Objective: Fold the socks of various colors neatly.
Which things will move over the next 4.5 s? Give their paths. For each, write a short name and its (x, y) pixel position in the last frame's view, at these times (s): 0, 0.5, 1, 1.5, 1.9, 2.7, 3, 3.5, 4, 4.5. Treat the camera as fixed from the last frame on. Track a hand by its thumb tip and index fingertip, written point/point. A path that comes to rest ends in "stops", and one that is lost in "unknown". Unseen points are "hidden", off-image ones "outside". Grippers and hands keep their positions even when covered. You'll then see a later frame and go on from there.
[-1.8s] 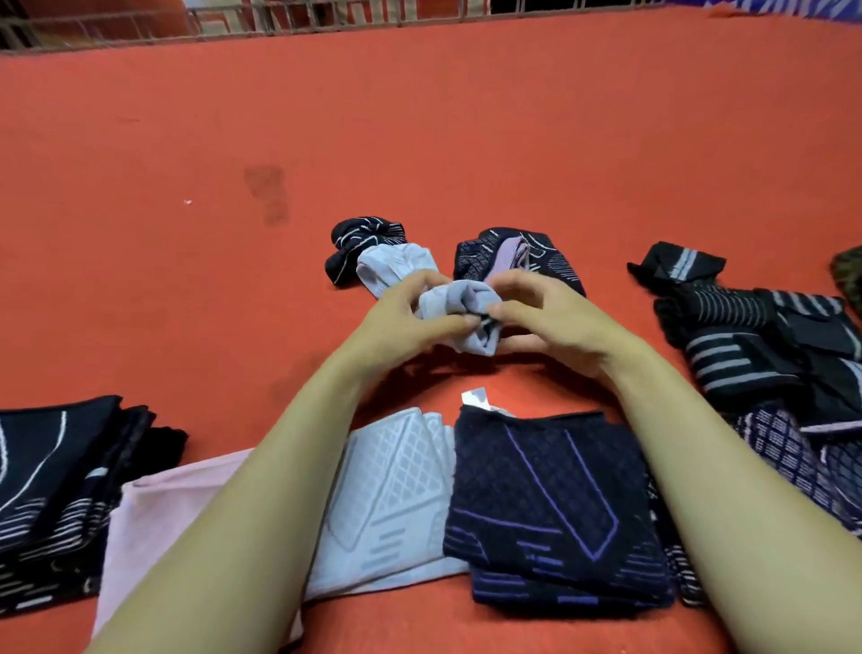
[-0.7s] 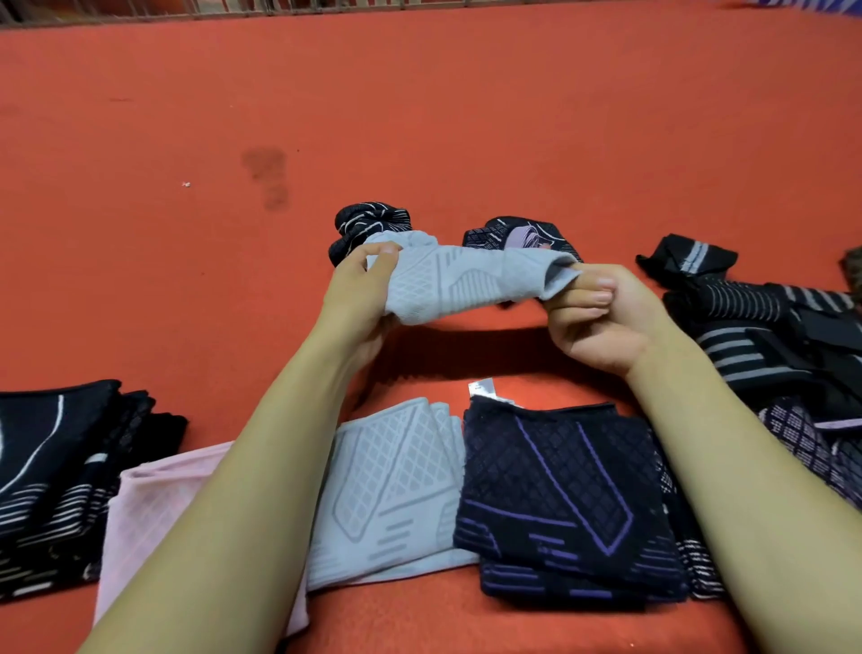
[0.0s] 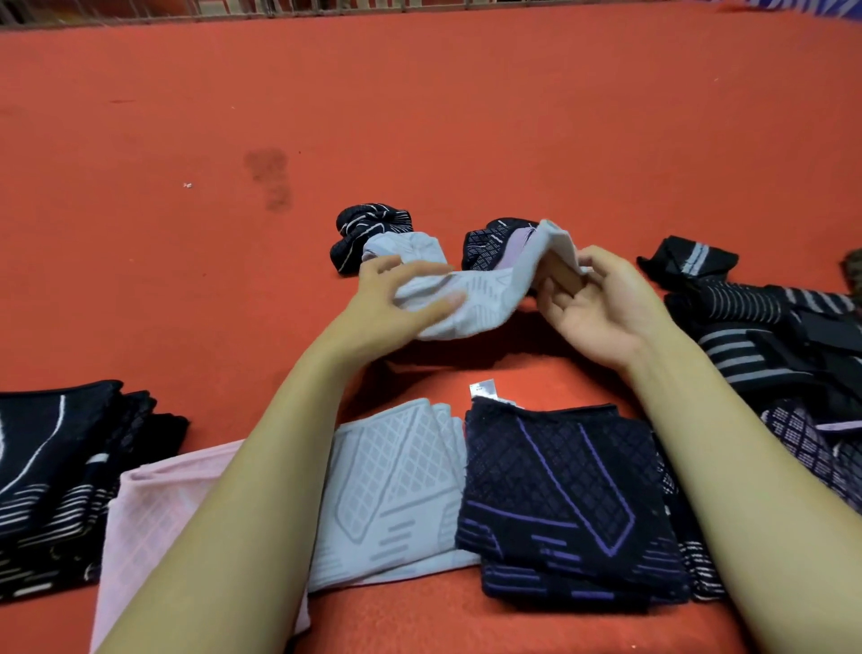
light gray patterned sock: (478, 297) (463, 269) (470, 289) (478, 292) (497, 299) (468, 298) (466, 260) (429, 279) (387, 417) (381, 457)
left hand: (462, 293)/(458, 268) (451, 257)/(449, 296) (451, 259)/(446, 261) (461, 277)/(458, 248) (478, 302)/(481, 293) (457, 282)/(422, 255) (442, 267)/(441, 218) (367, 296)/(415, 263) (309, 463)/(370, 450) (327, 431)/(364, 464)
right hand: (557, 263)/(555, 253) (520, 252)/(506, 261) (505, 276)/(498, 265) (506, 266)/(488, 264) (511, 264)/(499, 276) (489, 305)/(467, 282) (484, 286)/(516, 242) (488, 272)/(418, 232) (456, 394)/(392, 387) (431, 359)/(404, 376)

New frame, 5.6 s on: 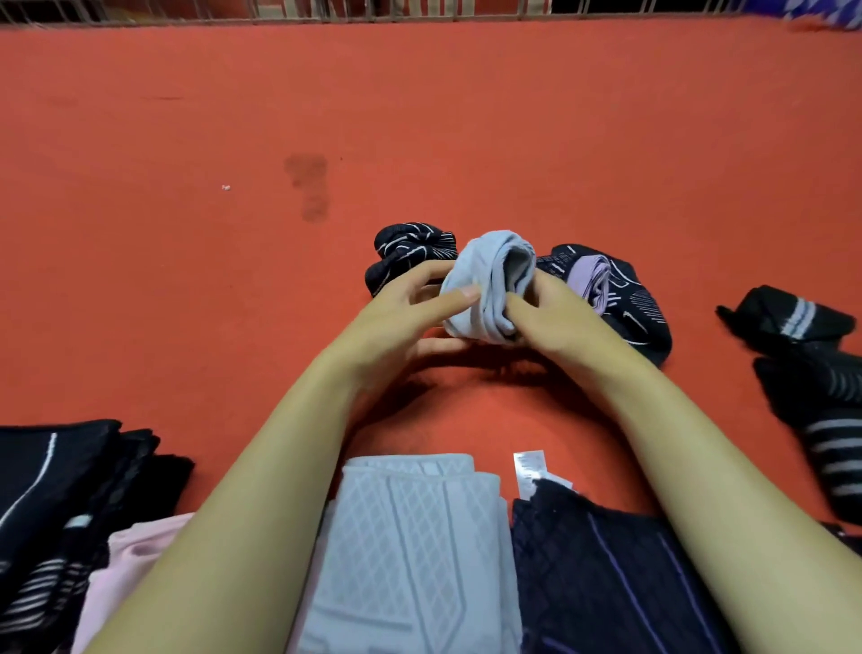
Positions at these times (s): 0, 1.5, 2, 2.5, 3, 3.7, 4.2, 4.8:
light gray patterned sock: (489, 285) (470, 313) (495, 277) (459, 292) (447, 312) (461, 294) (457, 313) (442, 328)
left hand: (477, 292)/(479, 277) (403, 273)/(412, 262) (419, 261)/(429, 271) (380, 253)/(381, 256) (388, 266)/(381, 248) (365, 262)/(369, 266) (352, 242)/(351, 290) (351, 255)/(357, 288)
right hand: (494, 294)/(481, 291) (515, 295)/(495, 288) (559, 248)/(543, 246) (529, 285)/(499, 266) (535, 312)/(484, 301) (576, 295)/(556, 279) (572, 290)/(566, 292) (557, 291)/(558, 293)

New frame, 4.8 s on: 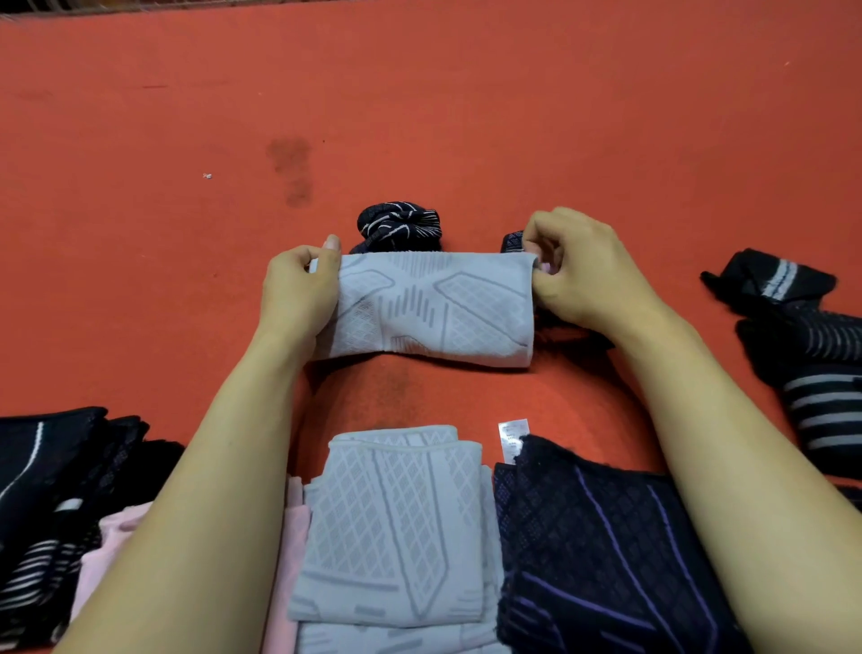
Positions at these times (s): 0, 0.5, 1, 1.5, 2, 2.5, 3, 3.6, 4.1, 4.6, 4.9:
light gray patterned sock: (426, 306) (439, 316) (447, 332) (443, 287) (432, 274) (447, 300) (483, 272) (451, 272) (436, 246) (443, 424) (412, 504)
left hand: (331, 237)/(339, 270) (380, 258)/(377, 280) (422, 304)/(406, 309) (414, 259)/(407, 271) (398, 236)/(406, 228) (413, 266)/(412, 244) (437, 282)/(443, 278) (431, 275)/(429, 269) (385, 280)/(409, 256) (354, 373)/(392, 382) (383, 380)/(415, 404)
right hand: (537, 263)/(538, 264) (536, 212)/(512, 246) (509, 239)/(518, 270) (510, 213)/(495, 251) (490, 229)/(478, 245) (478, 270)/(475, 255) (508, 213)/(498, 230) (473, 276)/(473, 269) (487, 287)/(462, 274) (491, 398)/(477, 395) (481, 420)/(439, 419)

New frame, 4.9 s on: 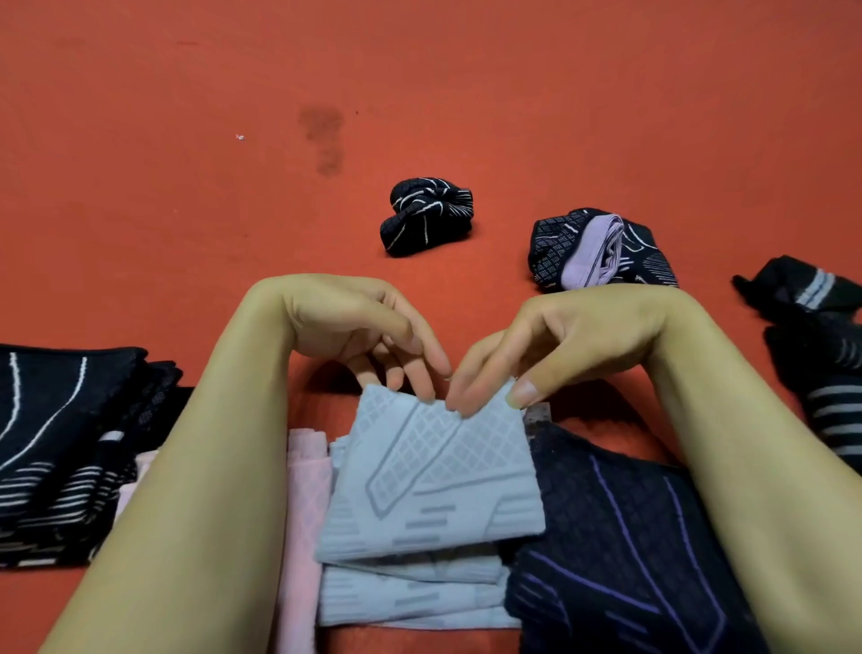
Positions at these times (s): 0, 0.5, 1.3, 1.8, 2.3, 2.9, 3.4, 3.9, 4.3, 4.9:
black sock with lilac pattern: (583, 251) (583, 251) (507, 258) (493, 270) (507, 241) (489, 230) (502, 232) (463, 219) (460, 218) (479, 235)
left hand: (410, 351)/(441, 377) (444, 352)/(459, 372) (488, 258)/(492, 244) (461, 266)/(461, 266) (431, 256)/(436, 247) (409, 225)/(390, 214) (459, 233)/(458, 243) (387, 181)/(413, 196) (454, 233)/(433, 191) (471, 259)/(465, 208)
right hand: (507, 397)/(463, 393) (550, 262)/(548, 266) (519, 261)/(507, 231) (508, 266)/(512, 267) (570, 229)/(578, 230) (562, 216)/(556, 186) (548, 219)/(541, 186) (569, 225)/(561, 211) (524, 227)/(522, 225) (539, 239)/(517, 238)

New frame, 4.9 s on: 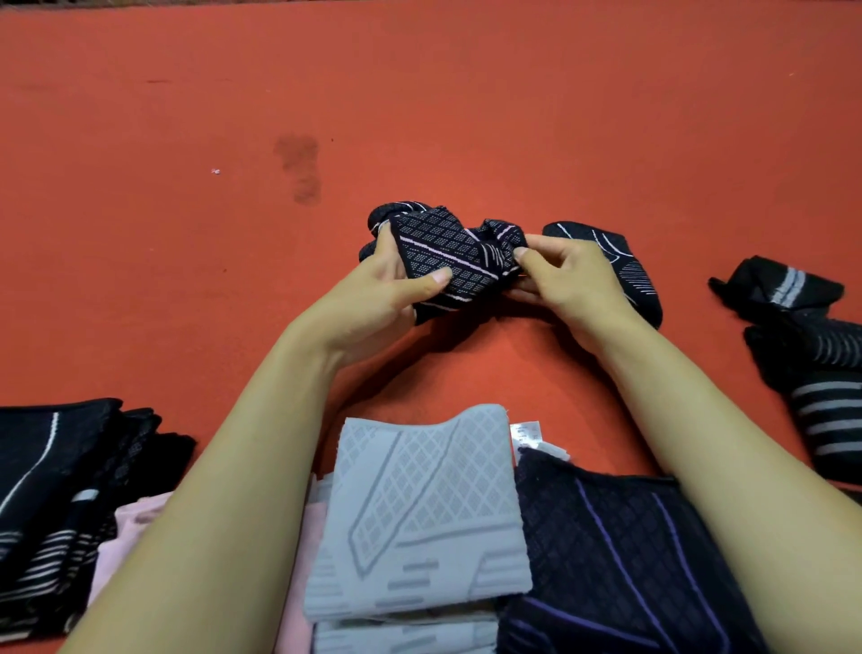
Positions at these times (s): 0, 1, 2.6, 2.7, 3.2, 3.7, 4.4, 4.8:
black sock with lilac pattern: (455, 259) (464, 270) (473, 277) (462, 251) (466, 323) (469, 301) (470, 289) (489, 279)
left hand: (450, 282)/(441, 231) (369, 224)/(369, 211) (444, 261)/(448, 266) (425, 257)/(432, 252) (436, 278)/(455, 276) (434, 273)/(449, 257) (398, 216)/(405, 209) (453, 294)/(464, 282)
right hand: (517, 256)/(495, 256) (562, 206)/(549, 202) (572, 195)/(544, 218) (569, 198)/(523, 237) (489, 284)/(473, 272) (516, 276)/(498, 273) (487, 295)/(472, 277) (504, 299)/(492, 265)

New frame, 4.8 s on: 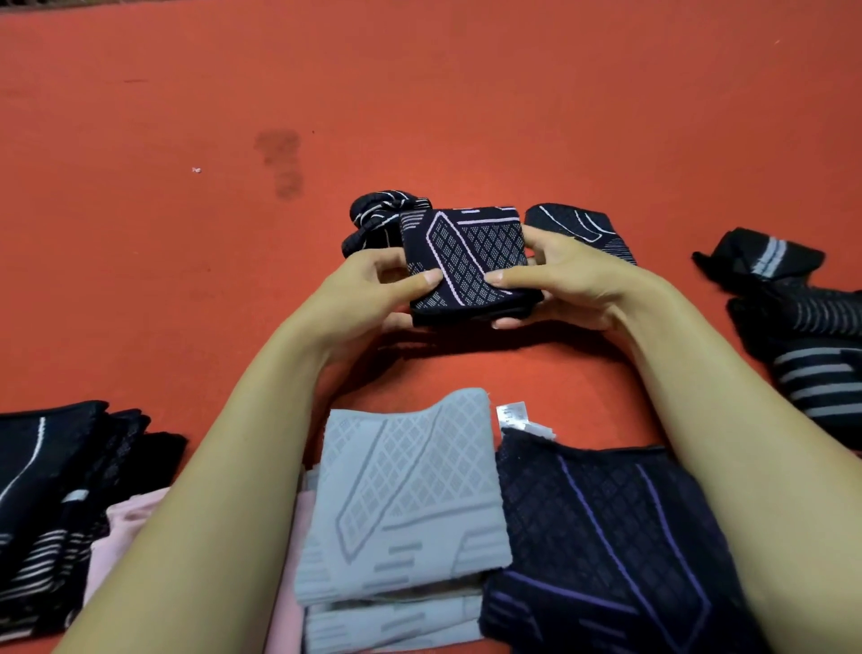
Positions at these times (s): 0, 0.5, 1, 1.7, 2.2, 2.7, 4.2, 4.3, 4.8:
black sock with lilac pattern: (470, 264) (455, 158) (510, 214) outside (806, 520) (783, 523) (800, 553) stops
left hand: (435, 280)/(446, 268) (412, 181)/(420, 165) (446, 292)/(461, 271) (828, 461)/outside (735, 486)/(806, 493) (796, 499)/(814, 491) outside outside (678, 291)/(665, 323)
right hand: (486, 283)/(473, 249) (498, 178)/(483, 173) (580, 257)/(552, 232) outside outside outside outside outside (721, 317)/(687, 318)

